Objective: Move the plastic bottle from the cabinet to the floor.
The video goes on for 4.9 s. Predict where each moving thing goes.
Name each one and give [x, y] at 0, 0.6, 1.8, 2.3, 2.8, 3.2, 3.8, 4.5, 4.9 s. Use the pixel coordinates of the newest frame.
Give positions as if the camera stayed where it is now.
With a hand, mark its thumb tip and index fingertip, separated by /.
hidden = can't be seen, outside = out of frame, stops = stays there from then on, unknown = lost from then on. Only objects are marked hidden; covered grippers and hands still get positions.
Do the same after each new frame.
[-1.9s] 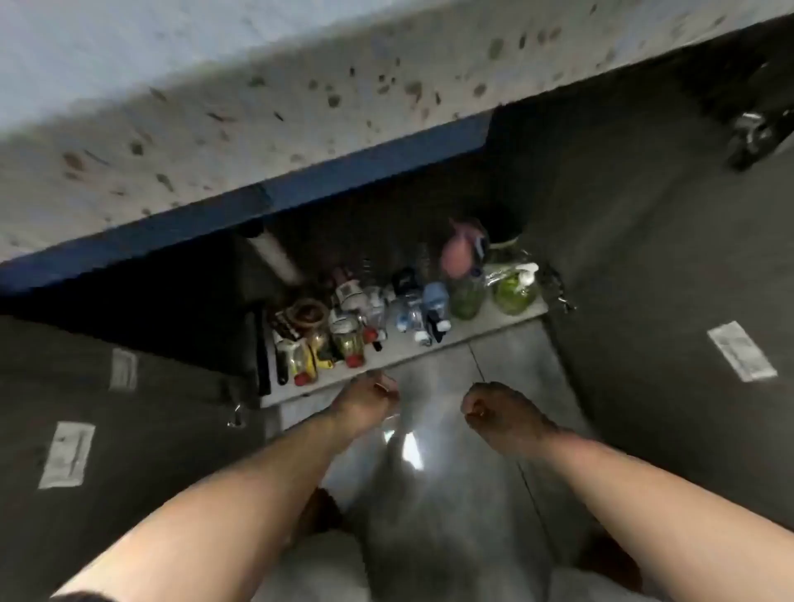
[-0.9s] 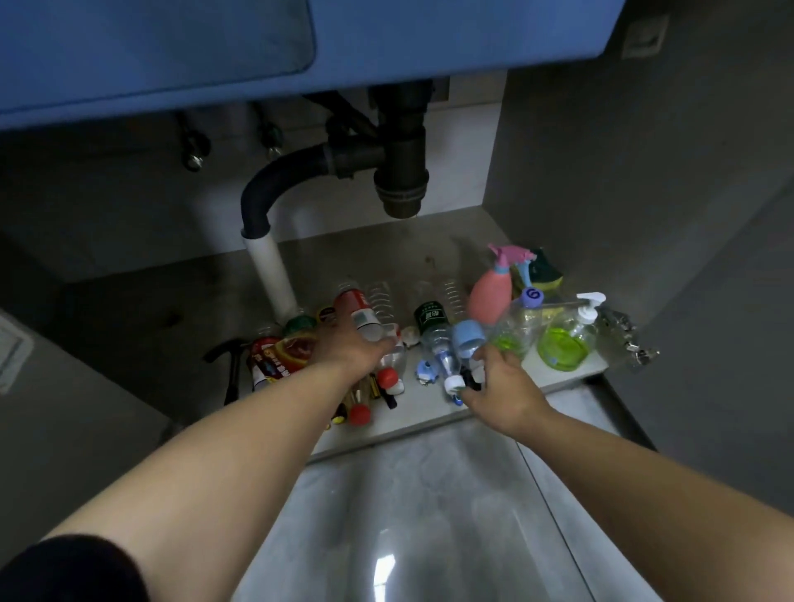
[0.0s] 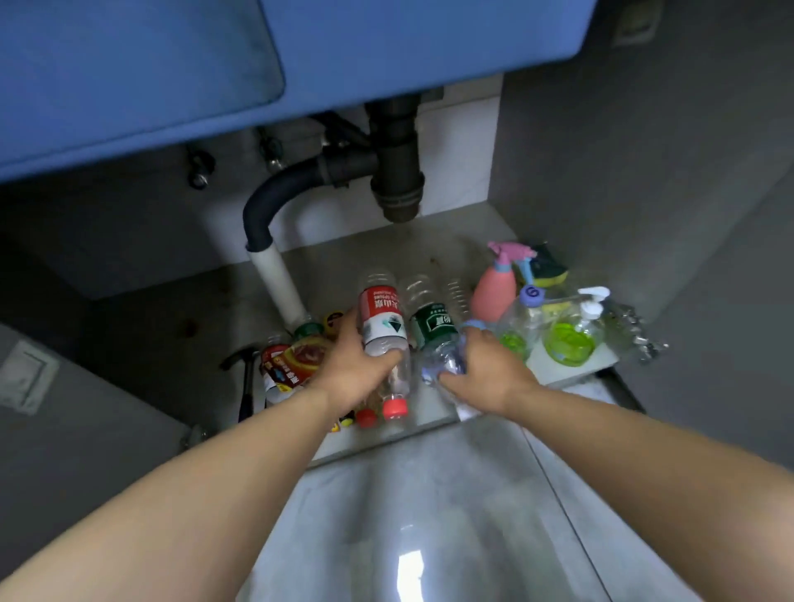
red-label water bottle with red cap: [385, 333] [596, 478] [595, 411] stops
dark-green-label bottle with white cap: [434, 333] [639, 457] [632, 415] stops
clear bottle with white and red label: [393, 334] [393, 334] [393, 334] [393, 334] [389, 327] [387, 326] [426, 346] [541, 475] [558, 459]
clear bottle with blue label: [468, 329] [468, 329] [468, 329] [468, 329] [462, 327] [458, 309] [468, 341] [571, 459] [584, 455]
left hand: [404, 346]/[369, 310] [629, 510]/[575, 467] [620, 481]/[598, 431] [469, 402]/[478, 403] [408, 340]/[389, 304] [414, 336]/[379, 292] [449, 362]/[415, 310] [564, 485]/[507, 443] [572, 486]/[544, 435]
right hand: [435, 371]/[461, 342] [647, 497]/[656, 480] [661, 513]/[661, 508] [557, 456]/[547, 448] [472, 357]/[471, 330] [462, 344]/[462, 308] [480, 367]/[486, 324] [573, 474]/[587, 426] [592, 482]/[601, 435]

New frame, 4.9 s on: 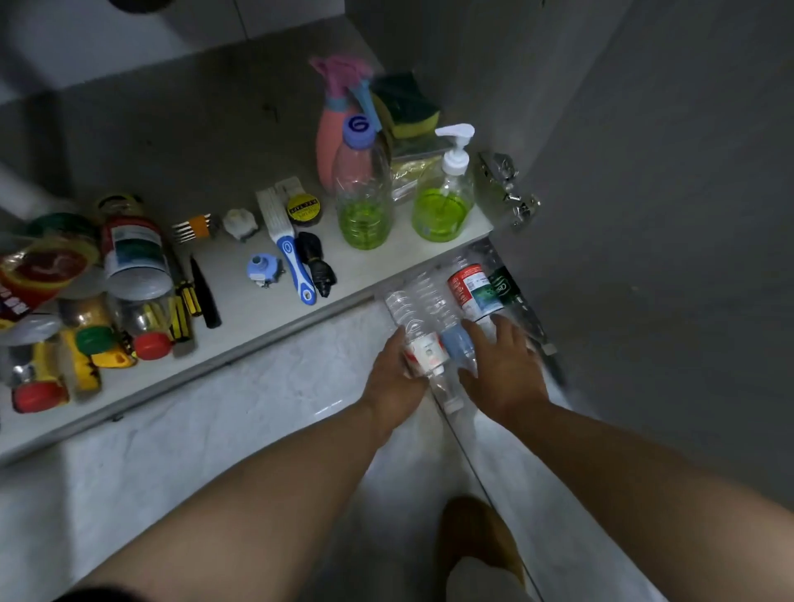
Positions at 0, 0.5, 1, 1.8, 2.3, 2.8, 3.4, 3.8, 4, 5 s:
clear bottle with white and red label: [424, 350] [425, 349] [409, 329] stops
red-label water bottle with red cap: [25, 329] [25, 329] [25, 329] [16, 319] outside [289, 388] [343, 410] [385, 387] [435, 355] [463, 308]
red-label water bottle with red cap: [136, 271] [136, 271] [136, 271] [150, 272] [198, 251] [413, 360] [386, 347] [352, 346] [377, 362] [375, 358]
left hand: [434, 379]/[409, 327] [424, 375]/[424, 337] [136, 307]/[166, 301] [48, 336]/[5, 329] outside [309, 455]/[292, 385] [359, 463]/[340, 414] [418, 428]/[389, 384] [397, 394]/[382, 362] [377, 381]/[379, 351]
right hand: [458, 368]/[470, 317] [458, 364]/[460, 318] [308, 357]/[300, 333] [113, 300]/[176, 287] [201, 311]/[234, 295] [423, 418]/[447, 380] [385, 393]/[417, 358] [375, 401]/[384, 381] [430, 374]/[446, 352] [454, 330]/[458, 292]

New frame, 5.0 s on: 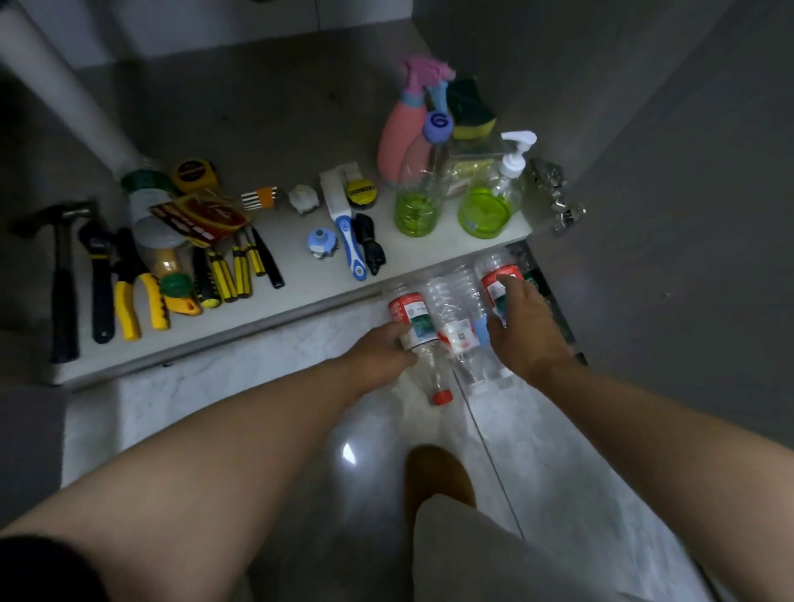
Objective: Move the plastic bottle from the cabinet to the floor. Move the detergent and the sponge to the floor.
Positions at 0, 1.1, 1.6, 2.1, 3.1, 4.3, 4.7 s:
red-label water bottle with red cap: [506, 295] hidden hidden [534, 337] stops
green-label bottle with green cap: [159, 231] [145, 218] [145, 189] [433, 324] [478, 321] [487, 331] [487, 331]
red and yellow packet: [201, 216] [172, 209] [210, 167] [533, 312] [517, 291] [511, 287] [511, 287]
left hand: [418, 353]/[419, 328] [183, 260]/[139, 227] [184, 247]/[148, 203] [439, 404]/[423, 340] [507, 374]/[454, 308] [408, 262]/[421, 248] [416, 260]/[413, 233]
right hand: [492, 317]/[498, 283] [184, 258]/[196, 185] [230, 170]/[216, 153] [526, 303]/[518, 304] [534, 300]/[545, 280] [514, 170]/[526, 120] [526, 154]/[514, 145]

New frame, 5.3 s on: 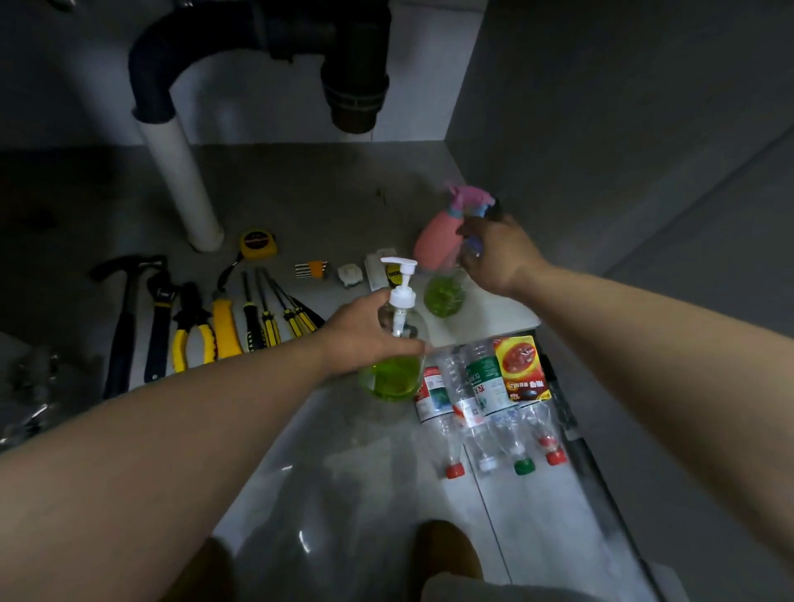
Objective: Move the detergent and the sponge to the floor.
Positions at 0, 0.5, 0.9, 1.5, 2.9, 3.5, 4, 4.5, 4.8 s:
pump bottle of green detergent: [396, 354] [447, 400] [512, 462] [497, 469] [572, 536] stops
purple-capped bottle of green detergent: [453, 279] [543, 367] [641, 544] [585, 481] [574, 484] stops
pink spray bottle: [442, 236] [442, 236] [442, 236] [442, 236] [442, 236] [442, 236] [442, 236] [448, 239] [460, 281]
left hand: [432, 347]/[417, 310] [516, 430]/[497, 377] [607, 517]/[611, 449] [564, 518]/[544, 442] [506, 473]/[514, 461] [490, 448]/[503, 438] [400, 324]/[409, 326] [402, 305]/[412, 297] [457, 318]/[435, 248]
right hand: [464, 252]/[460, 229] [601, 352]/[607, 344] [670, 528]/[675, 524] [642, 490]/[619, 465] [587, 538]/[611, 542] [545, 515]/[539, 530] [487, 331]/[485, 308] [474, 208]/[479, 198] [514, 220]/[519, 239]

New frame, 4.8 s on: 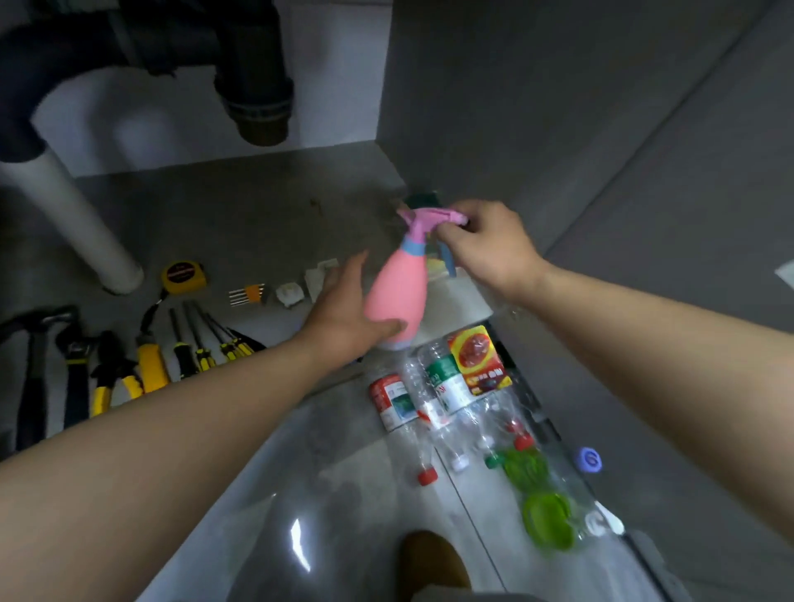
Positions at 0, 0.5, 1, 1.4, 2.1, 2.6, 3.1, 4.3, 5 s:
pink spray bottle: [399, 287] [514, 461] [608, 588] [603, 579] stops
plastic bag of sponges: [429, 205] [429, 205] [429, 205] [429, 205] [429, 205] [417, 228] [401, 260] [494, 381] [507, 543]
left hand: [399, 327]/[367, 257] [537, 521]/[540, 440] [503, 511]/[515, 471] [476, 498]/[486, 465] [375, 339]/[384, 336] [353, 304]/[361, 299] [375, 310]/[377, 303] [508, 392]/[499, 375] [455, 475]/[449, 466]
right hand: [438, 220]/[447, 237] [597, 457]/[610, 467] outside outside/[685, 589] [456, 333]/[466, 297] [393, 261]/[431, 204] [412, 284]/[423, 241] [496, 410]/[472, 361] [506, 557]/[522, 549]

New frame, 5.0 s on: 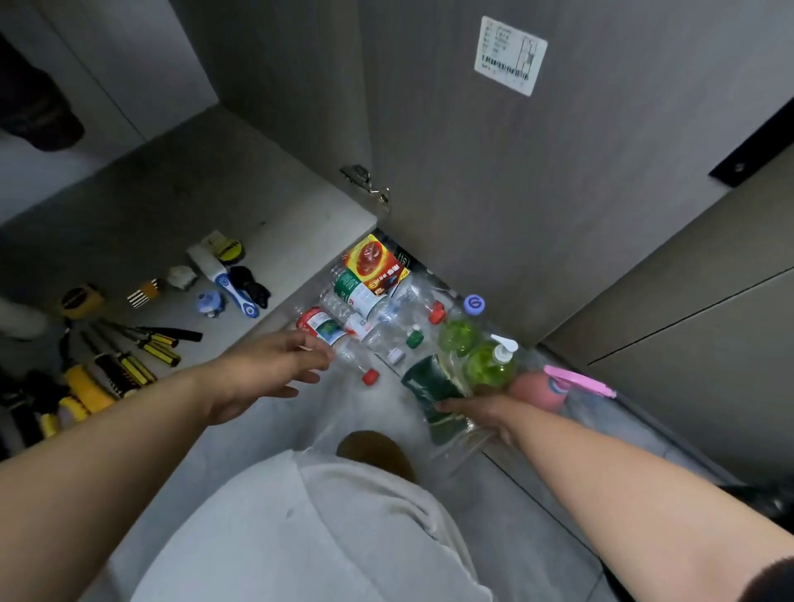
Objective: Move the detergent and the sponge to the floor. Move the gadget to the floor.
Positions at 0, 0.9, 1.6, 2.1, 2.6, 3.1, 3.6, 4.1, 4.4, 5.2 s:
plastic bag of sponges: [439, 397] [438, 377] stops
coiled black cable: [249, 287] [249, 287] [249, 287] [249, 287] [245, 283] [173, 310] [212, 326] [219, 332] [239, 346] [304, 399]
yellow-labelled tape roll: [228, 251] [228, 251] [228, 251] [228, 251] [228, 251] [228, 251] [238, 260] [242, 266] [297, 297] [378, 392]
left hand: [333, 354]/[333, 351] [424, 392]/[410, 352] [369, 374]/[377, 360] [142, 387]/[163, 364] [173, 355]/[186, 344] [162, 298]/[180, 303] [215, 322]/[220, 319] [225, 341]/[231, 340] [243, 354]/[248, 354] [292, 413]/[297, 407]
right hand: [431, 405]/[460, 398] [455, 388]/[456, 398] [467, 378]/[486, 393] [269, 332]/[279, 333] [250, 294]/[260, 288] [209, 282]/[212, 289] [247, 273]/[232, 253] [242, 276]/[227, 258] [288, 313]/[285, 291] [382, 400]/[383, 377]

